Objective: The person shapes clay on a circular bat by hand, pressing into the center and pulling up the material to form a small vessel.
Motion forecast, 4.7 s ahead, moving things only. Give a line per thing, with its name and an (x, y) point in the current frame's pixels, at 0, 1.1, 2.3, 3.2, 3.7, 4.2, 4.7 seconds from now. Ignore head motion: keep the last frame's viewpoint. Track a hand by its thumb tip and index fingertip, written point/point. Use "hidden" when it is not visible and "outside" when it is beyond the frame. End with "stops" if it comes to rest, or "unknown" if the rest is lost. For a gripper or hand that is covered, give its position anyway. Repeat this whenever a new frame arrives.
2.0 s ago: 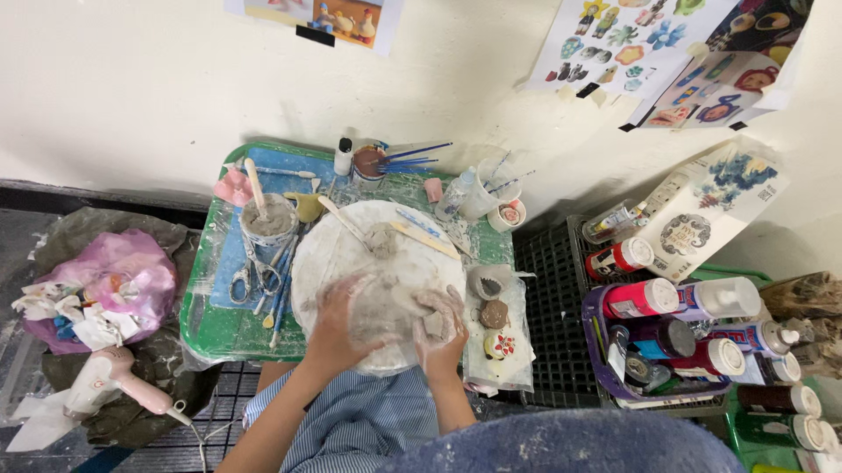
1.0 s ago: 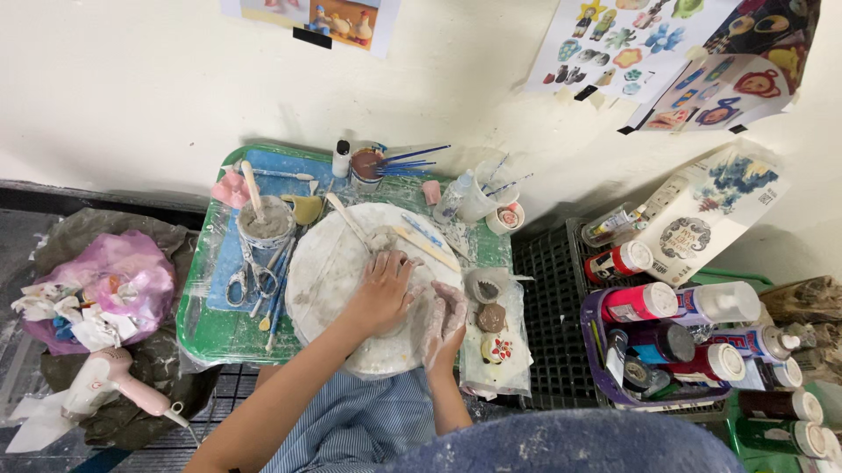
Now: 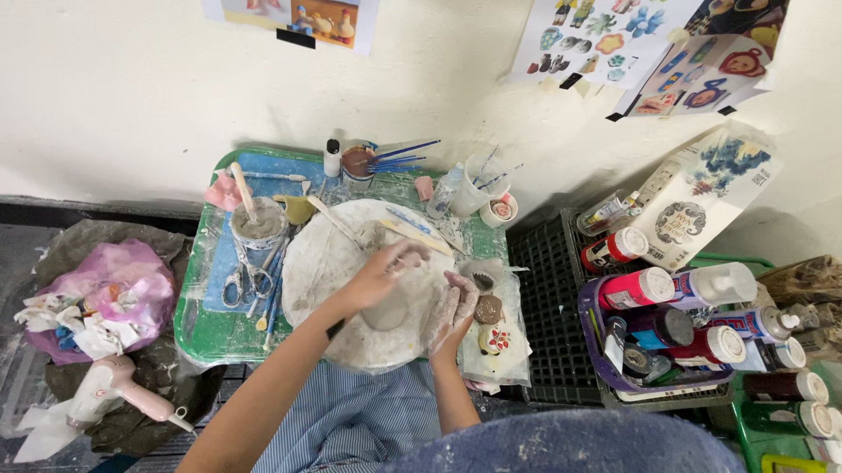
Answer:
grey clay disc: (384, 309) hidden (378, 308) (372, 307) (375, 293) stops
left hand: (417, 266)/(424, 255) (333, 311)/(317, 273) (338, 306)/(330, 273) stops
right hand: (454, 289)/(452, 280) (355, 272)/(382, 242) (388, 264)/(405, 241) (361, 321)/(383, 291) (408, 302)/(400, 287) (342, 304)/(363, 263) (372, 296)/(393, 254)

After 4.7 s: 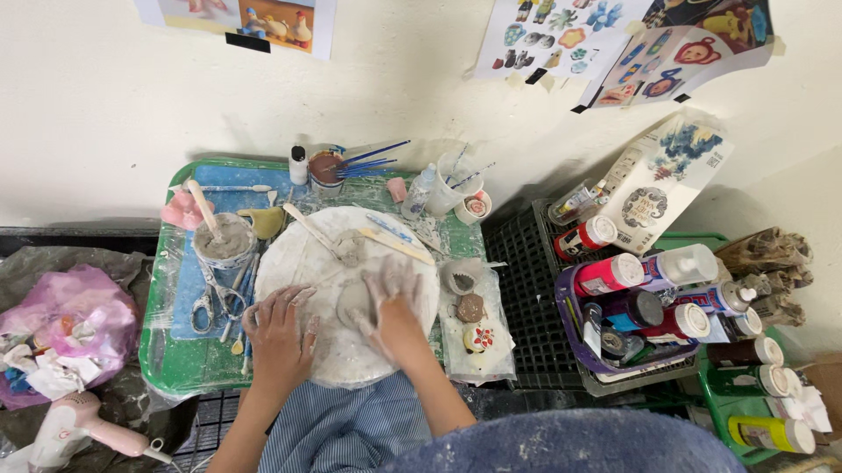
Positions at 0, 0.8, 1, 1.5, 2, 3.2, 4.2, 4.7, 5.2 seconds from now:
grey clay disc: (355, 305) (359, 316) (361, 312) (369, 311) (364, 306) (355, 339) (359, 332) (362, 316) (355, 330)
wooden rolling stick: (430, 242) (430, 242) (430, 242) (426, 229) (421, 216) (366, 315) stops
left hand: (316, 324)/(308, 290) (320, 325)/(308, 290) (324, 323)/(311, 291) (346, 347)/(349, 316) (377, 325)/(378, 295) (348, 333)/(342, 320) (334, 329)/(337, 320) (362, 365)/(335, 309) (363, 368)/(343, 301)
right hand: (354, 308)/(372, 263) (358, 317)/(362, 288) (370, 300)/(376, 268) (427, 225)/(430, 225) (439, 219)/(443, 219) (369, 324)/(370, 308) (360, 339)/(359, 320) (366, 320)/(364, 305) (382, 310)/(366, 312)

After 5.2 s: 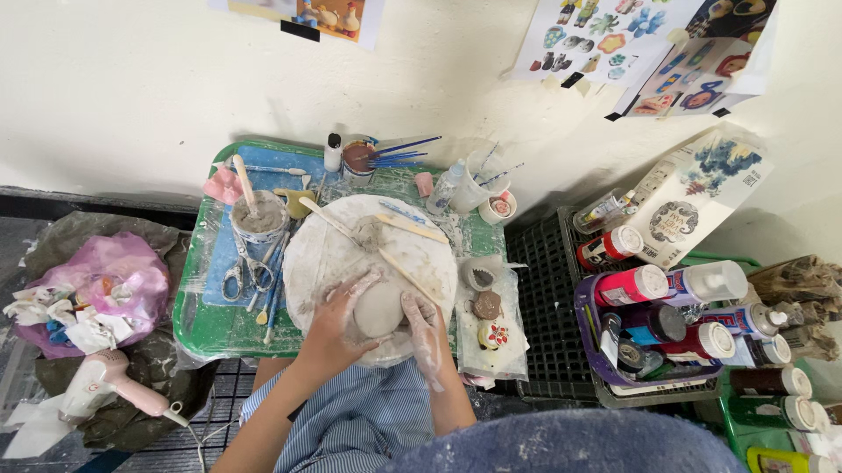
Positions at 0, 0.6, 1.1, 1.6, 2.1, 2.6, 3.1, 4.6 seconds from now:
grey clay disc: (378, 309) (364, 303) (359, 312) (360, 325) (374, 324) (373, 320) (366, 317) (374, 301)
left hand: (382, 346)/(369, 279) (367, 336)/(350, 276) (297, 275)/(372, 256) (307, 274)/(388, 268) (312, 276)/(393, 273) (307, 271)/(391, 261) (295, 268)/(386, 248) (368, 299)/(368, 283)
right hand: (405, 293)/(388, 293) (411, 286)/(412, 265) (373, 307)/(385, 282) (332, 344)/(351, 293) (351, 355)/(366, 298) (377, 341)/(397, 275) (358, 362)/(391, 276) (378, 328)/(391, 281)

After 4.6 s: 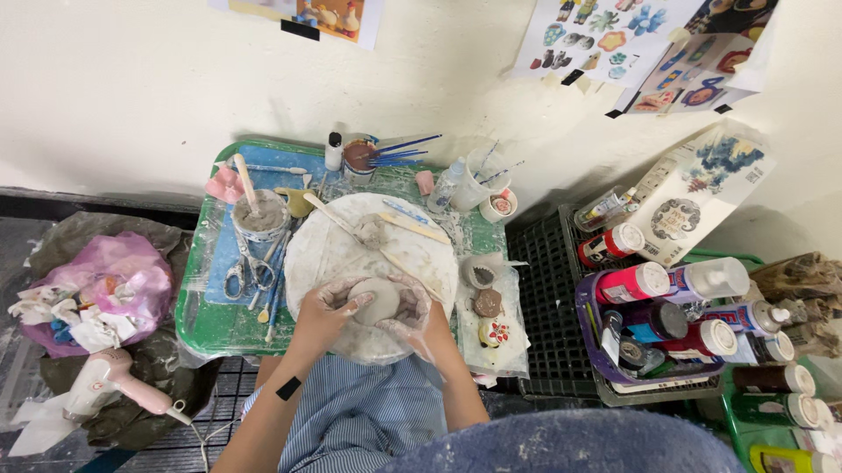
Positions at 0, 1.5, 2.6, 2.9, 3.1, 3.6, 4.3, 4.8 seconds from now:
clay cup with toothed rim: (479, 272) (508, 259) (372, 292) (393, 284) (479, 265) (479, 268) stops
left hand: (367, 298)/(367, 282) (378, 326)/(356, 267) (367, 328)/(343, 263) (370, 330)/(342, 266) (368, 331)/(350, 268) (376, 326)/(349, 266) (326, 297)/(310, 253) (303, 302)/(272, 263)
right hand: (377, 328)/(390, 281) (497, 266)/(533, 235) (370, 324)/(383, 247) (387, 314)/(412, 238) (459, 281)/(503, 227) (462, 281)/(498, 239) (352, 269)/(364, 236) (316, 287)/(335, 250)

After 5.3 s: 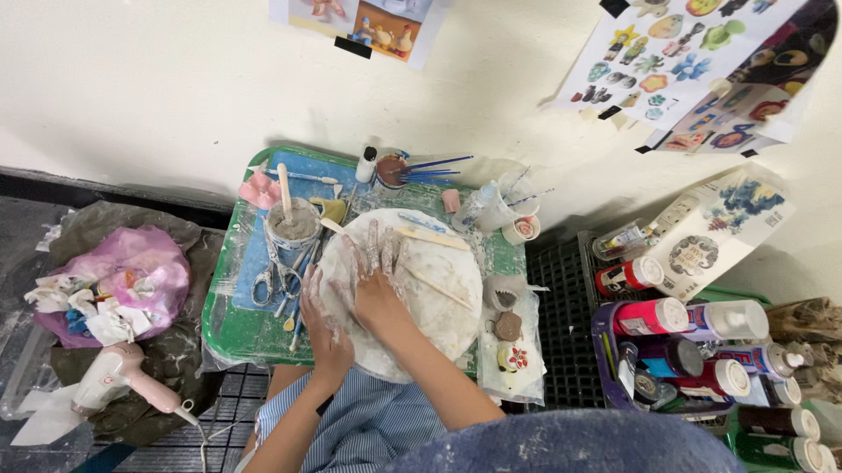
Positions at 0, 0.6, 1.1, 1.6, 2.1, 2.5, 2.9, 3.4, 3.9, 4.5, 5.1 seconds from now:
wooden rolling stick: (437, 288) (437, 288) (437, 288) (437, 288) (437, 288) (437, 277) (403, 316) (395, 297) (390, 292) (390, 300) (394, 311)
left hand: (337, 308)/(307, 278) (339, 303)/(315, 270) (332, 305)/(315, 270) (334, 306)/(313, 272) (337, 310)/(313, 275) (362, 318)/(360, 280) (383, 360)/(371, 314) (364, 347)/(349, 307) (356, 340)/(338, 314) (356, 338)/(339, 320) (356, 342)/(336, 302)
right hand: (342, 288)/(352, 246) (377, 303)/(393, 262) (387, 258)/(406, 216) (362, 285)/(372, 244) (368, 289)/(373, 253) (456, 297)/(458, 287) (384, 346)/(407, 308) (380, 327)/(399, 294) (366, 323)/(392, 280) (362, 341)/(389, 294) (364, 367)/(389, 312)

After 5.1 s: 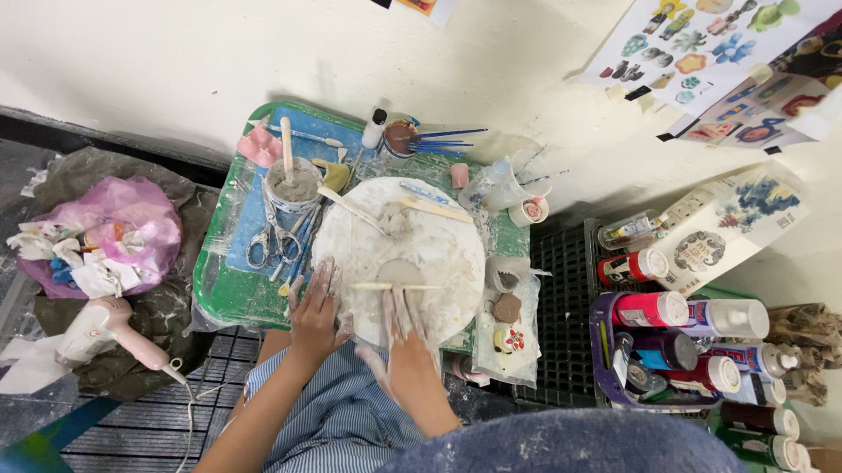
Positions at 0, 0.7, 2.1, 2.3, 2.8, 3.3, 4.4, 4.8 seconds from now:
grey clay disc: (400, 282) (400, 282) (400, 282) (400, 282) (400, 282) (400, 282) (432, 274) (438, 257)
wooden rolling stick: (396, 286) (390, 286) (391, 303) (388, 279) (388, 299) (409, 302) (431, 279) (431, 256)
left hand: (354, 315)/(335, 273) (357, 313)/(340, 278) (356, 312)/(340, 282) (355, 313)/(337, 275) (354, 315)/(341, 279) (383, 302)/(379, 269) (385, 319)/(376, 286) (392, 316)/(386, 292)
right hand: (361, 341)/(391, 287) (360, 309)/(385, 256) (357, 354)/(387, 288) (373, 306)/(389, 254) (383, 312)/(404, 273) (443, 292)/(445, 279) (398, 317)/(432, 275) (415, 286)/(434, 250)

